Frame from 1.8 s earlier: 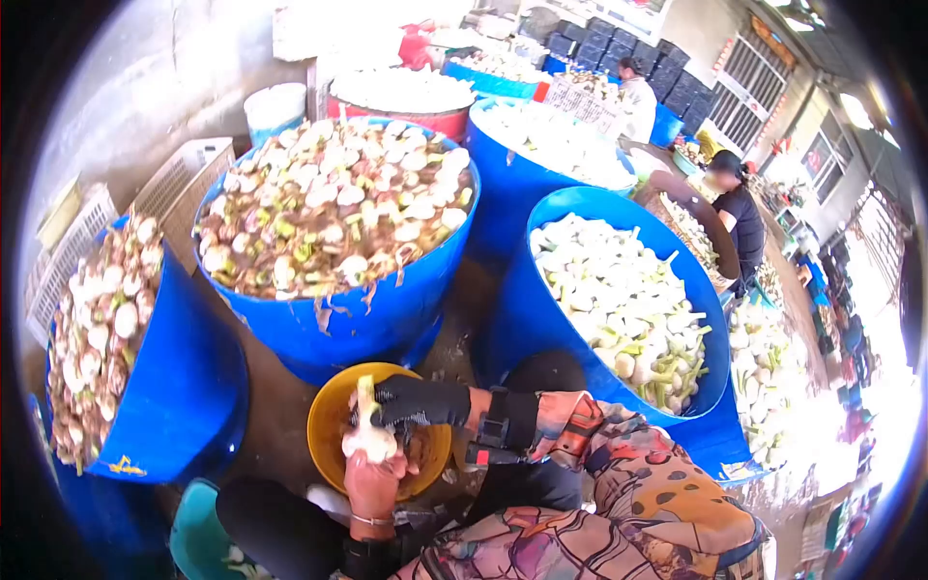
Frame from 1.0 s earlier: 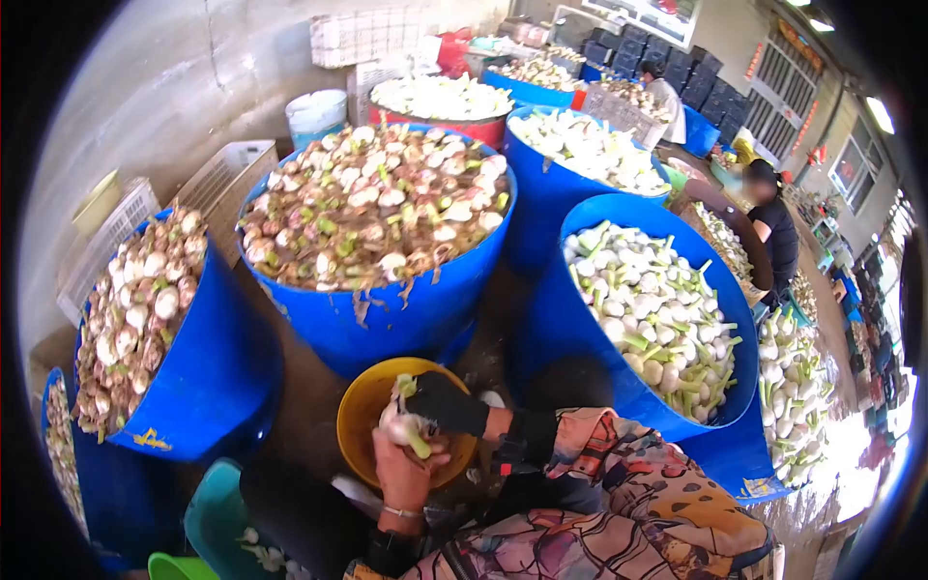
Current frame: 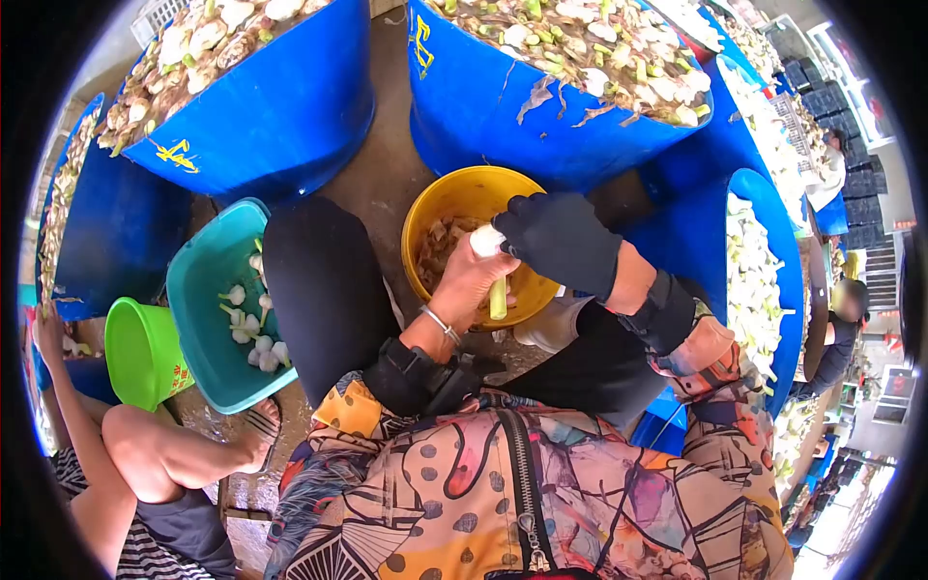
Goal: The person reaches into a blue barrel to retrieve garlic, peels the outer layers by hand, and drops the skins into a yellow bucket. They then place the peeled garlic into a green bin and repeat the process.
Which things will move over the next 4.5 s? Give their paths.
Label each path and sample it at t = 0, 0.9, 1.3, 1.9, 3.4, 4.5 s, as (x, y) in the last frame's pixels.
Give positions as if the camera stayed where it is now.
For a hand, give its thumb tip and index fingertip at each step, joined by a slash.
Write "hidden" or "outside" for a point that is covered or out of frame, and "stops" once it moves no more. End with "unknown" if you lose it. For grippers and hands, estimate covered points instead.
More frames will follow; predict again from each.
garlic bulb with green stem: (487, 244) (503, 253) (514, 255) (495, 226) (523, 242) (545, 239)
left hand: (515, 260)/(502, 237) (528, 273)/(509, 241) (533, 275)/(510, 241) (510, 238)/(486, 210) (481, 246)/(479, 253) (520, 258)/(528, 240)
right hand: (522, 245)/(509, 227) (532, 253)/(527, 238) (536, 231)/(533, 217) (519, 253)/(514, 225) (552, 267)/(551, 234) (546, 287)/(546, 263)

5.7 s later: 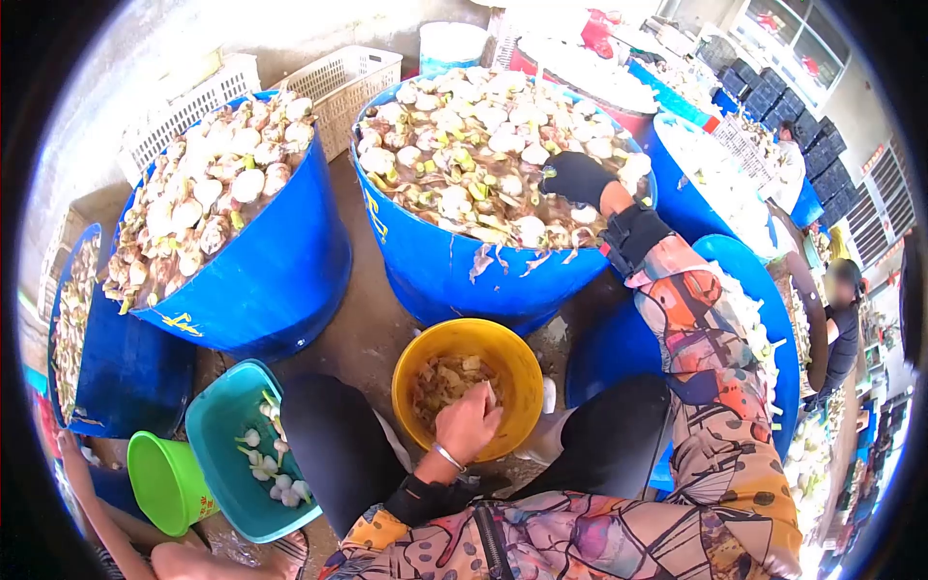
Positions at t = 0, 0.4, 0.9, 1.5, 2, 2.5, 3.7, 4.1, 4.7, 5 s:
large garlic bulb with thick green stem: hidden (551, 169) (464, 387) (458, 388) (460, 398) (479, 415) (495, 424) (459, 401) (457, 410) (465, 413)
left hand: (501, 409)/(488, 409) (502, 407)/(494, 386) (484, 402)/(481, 372) (482, 394)/(471, 378) (441, 388)/(476, 388) (456, 398)/(491, 415) (483, 425)/(500, 409) (465, 401)/(450, 382) (466, 421)/(449, 380) (467, 408)/(459, 385)
right hand: (539, 189)/(545, 172) (587, 133)/(586, 132) (503, 355)/(488, 345) (487, 386)/(481, 382) (494, 377)/(481, 358) (482, 401)/(472, 390) (491, 389)/(478, 388) (490, 385)/(476, 375) (498, 365)/(496, 343) (476, 396)/(465, 372)

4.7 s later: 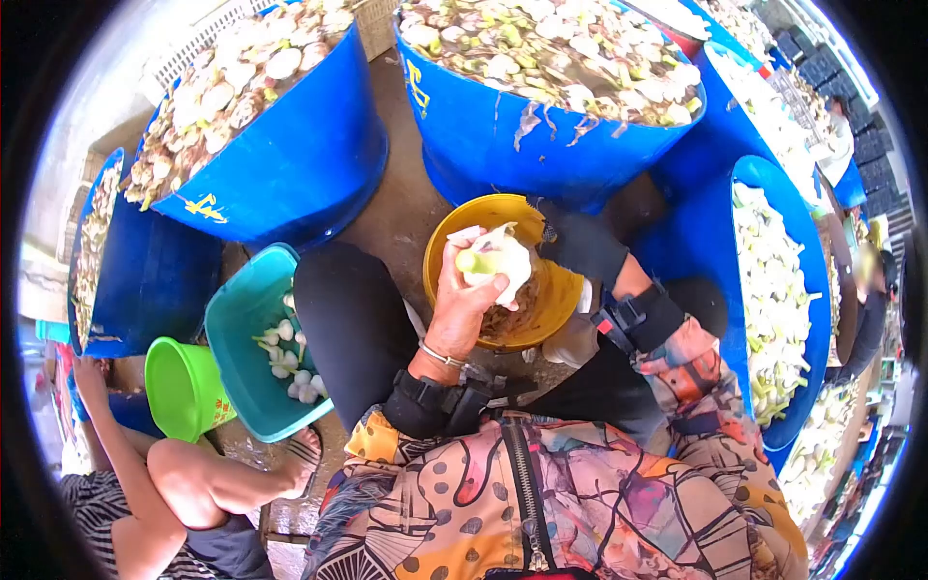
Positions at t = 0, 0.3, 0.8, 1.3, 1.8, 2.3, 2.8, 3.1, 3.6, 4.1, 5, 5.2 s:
large garlic bulb with thick green stem: (496, 262) (503, 273) (522, 286) (510, 279) (518, 268) (500, 261) (509, 264) (504, 267) (514, 281) (537, 290) (526, 261) (526, 269)
left hand: (506, 272)/(489, 231) (506, 266)/(498, 245) (537, 313)/(515, 248) (525, 310)/(496, 242) (540, 293)/(510, 240) (524, 281)/(492, 237) (529, 288)/(500, 234) (524, 287)/(493, 236) (525, 296)/(506, 248) (542, 311)/(511, 246) (511, 285)/(492, 243) (518, 291)/(504, 277)
right hand: (540, 236)/(539, 213) (518, 249)/(507, 225) (521, 249)/(520, 240) (515, 273)/(506, 241) (534, 237)/(540, 241) (535, 255)/(540, 246) (562, 225)/(559, 213) (530, 250)/(523, 235) (540, 261)/(536, 250) (532, 243)/(534, 233) (545, 284)/(542, 229) (557, 292)/(543, 236)

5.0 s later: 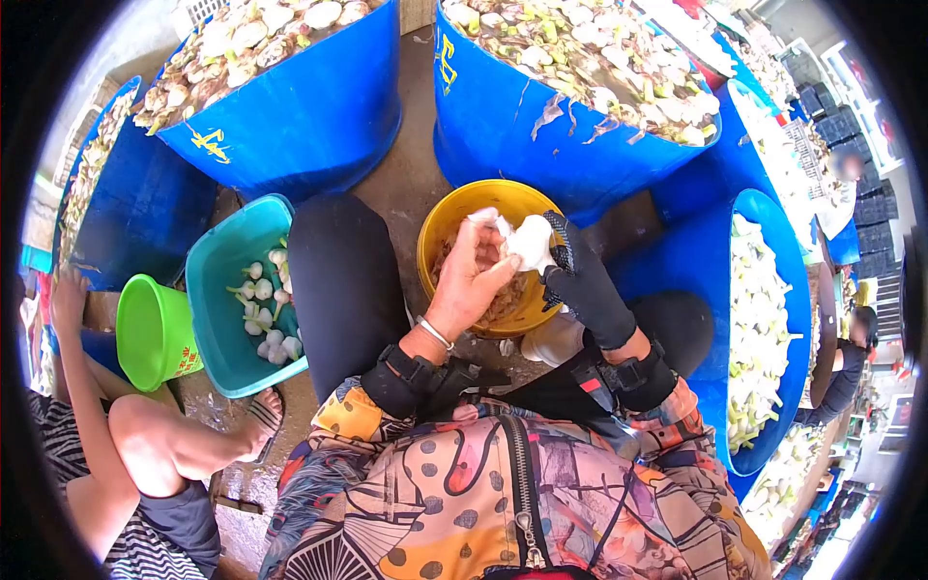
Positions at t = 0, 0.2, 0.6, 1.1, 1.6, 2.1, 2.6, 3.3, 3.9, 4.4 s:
large garlic bulb with thick green stem: (529, 244) (528, 251) (538, 249) (537, 253) (580, 239) (626, 252) (575, 258) hidden hidden hidden
left hand: (512, 263)/(500, 219) (517, 270)/(505, 256) (483, 238)/(480, 241) (517, 261)/(508, 269) (519, 272)/(514, 259) (546, 257)/(549, 260) (530, 263)/(532, 268) (538, 307)/(531, 299) (530, 287)/(527, 262) (544, 274)/(534, 278)
right hand: (545, 269)/(550, 216) (555, 278)/(551, 221) (564, 270)/(551, 225) (561, 275)/(551, 222) (609, 255)/(578, 210) (624, 280)/(629, 243) (577, 292)/(573, 269) (828, 288)/(837, 268) (598, 93)/(588, 75) (602, 89)/(595, 71)

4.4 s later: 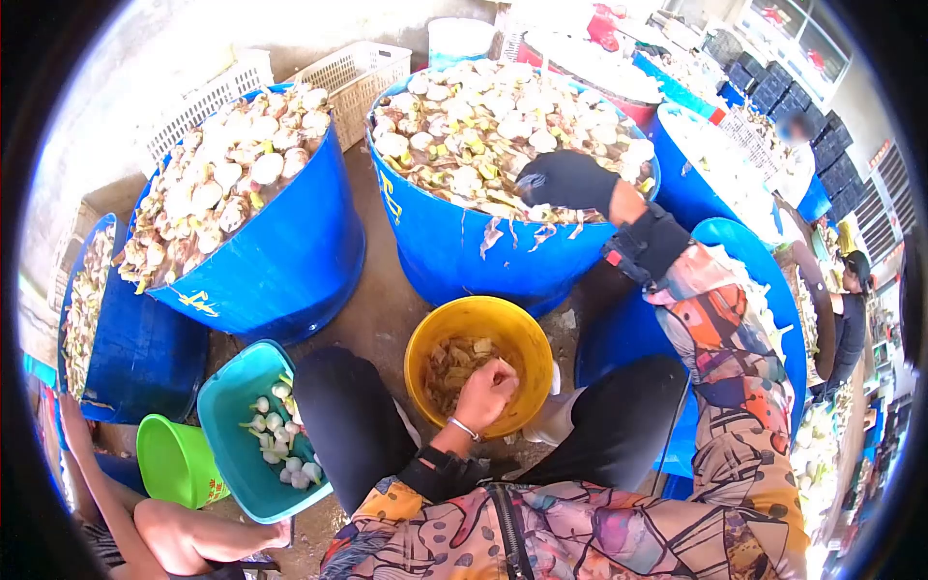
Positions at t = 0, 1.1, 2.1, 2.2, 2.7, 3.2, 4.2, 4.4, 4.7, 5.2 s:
small garlic bulb with thin stem: hidden (470, 355) (482, 366) (483, 368) (491, 370) (476, 368) (488, 377) (490, 372) (497, 380) (477, 379)
left hand: (517, 382)/(510, 386) (487, 361)/(470, 339) (455, 359)/(494, 361) (462, 360)/(495, 361) (471, 359)/(511, 377) (485, 363)/(478, 353) (503, 388)/(489, 349) (505, 383)/(485, 344) (505, 389)/(488, 353) (459, 354)/(486, 351)
right hand: (530, 199)/(521, 180) (499, 351)/(482, 337) (495, 352)/(482, 344) (493, 359)/(479, 352) (498, 350)/(489, 344) (494, 353)/(484, 352) (515, 363)/(508, 352) (515, 362)/(513, 353) (514, 362)/(513, 356) (494, 404)/(484, 391)

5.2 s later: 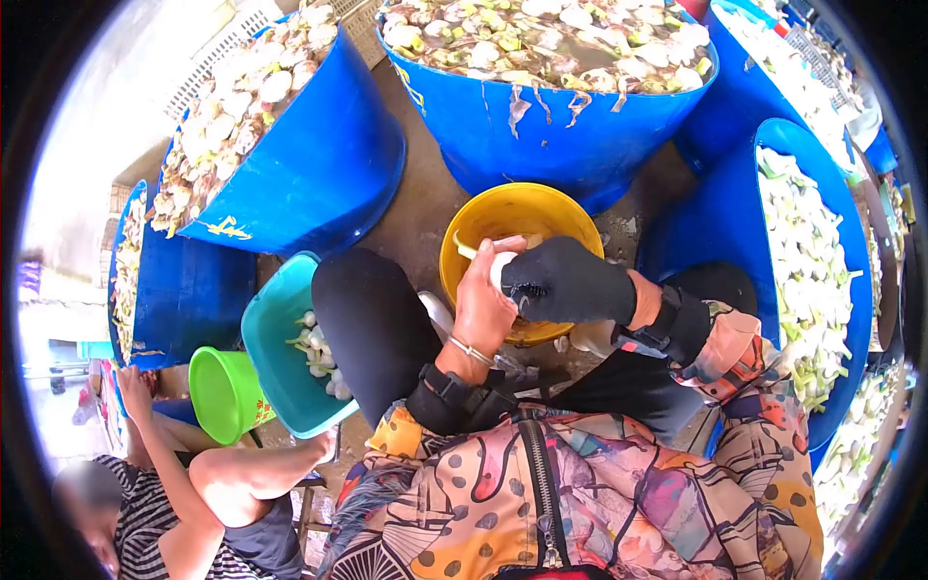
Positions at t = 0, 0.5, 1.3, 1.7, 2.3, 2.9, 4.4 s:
small garlic bulb with thin stem: (503, 270) (463, 258) hidden hidden hidden hidden hidden
small garlic bulb with straight stem: hidden hidden hidden (625, 172) hidden hidden (502, 250)
left hand: (486, 242)/(518, 238) (441, 235)/(477, 221) (287, 280)/(275, 261) (547, 221)/(544, 203) (491, 231)/(495, 221) (474, 233)/(475, 222) (506, 255)/(504, 232)
right hand: (520, 300)/(509, 284) (564, 247)/(562, 237) (592, 72)/(593, 67) (618, 97)/(618, 91) (555, 234)/(541, 229) (558, 281)/(561, 278) (531, 251)/(510, 233)

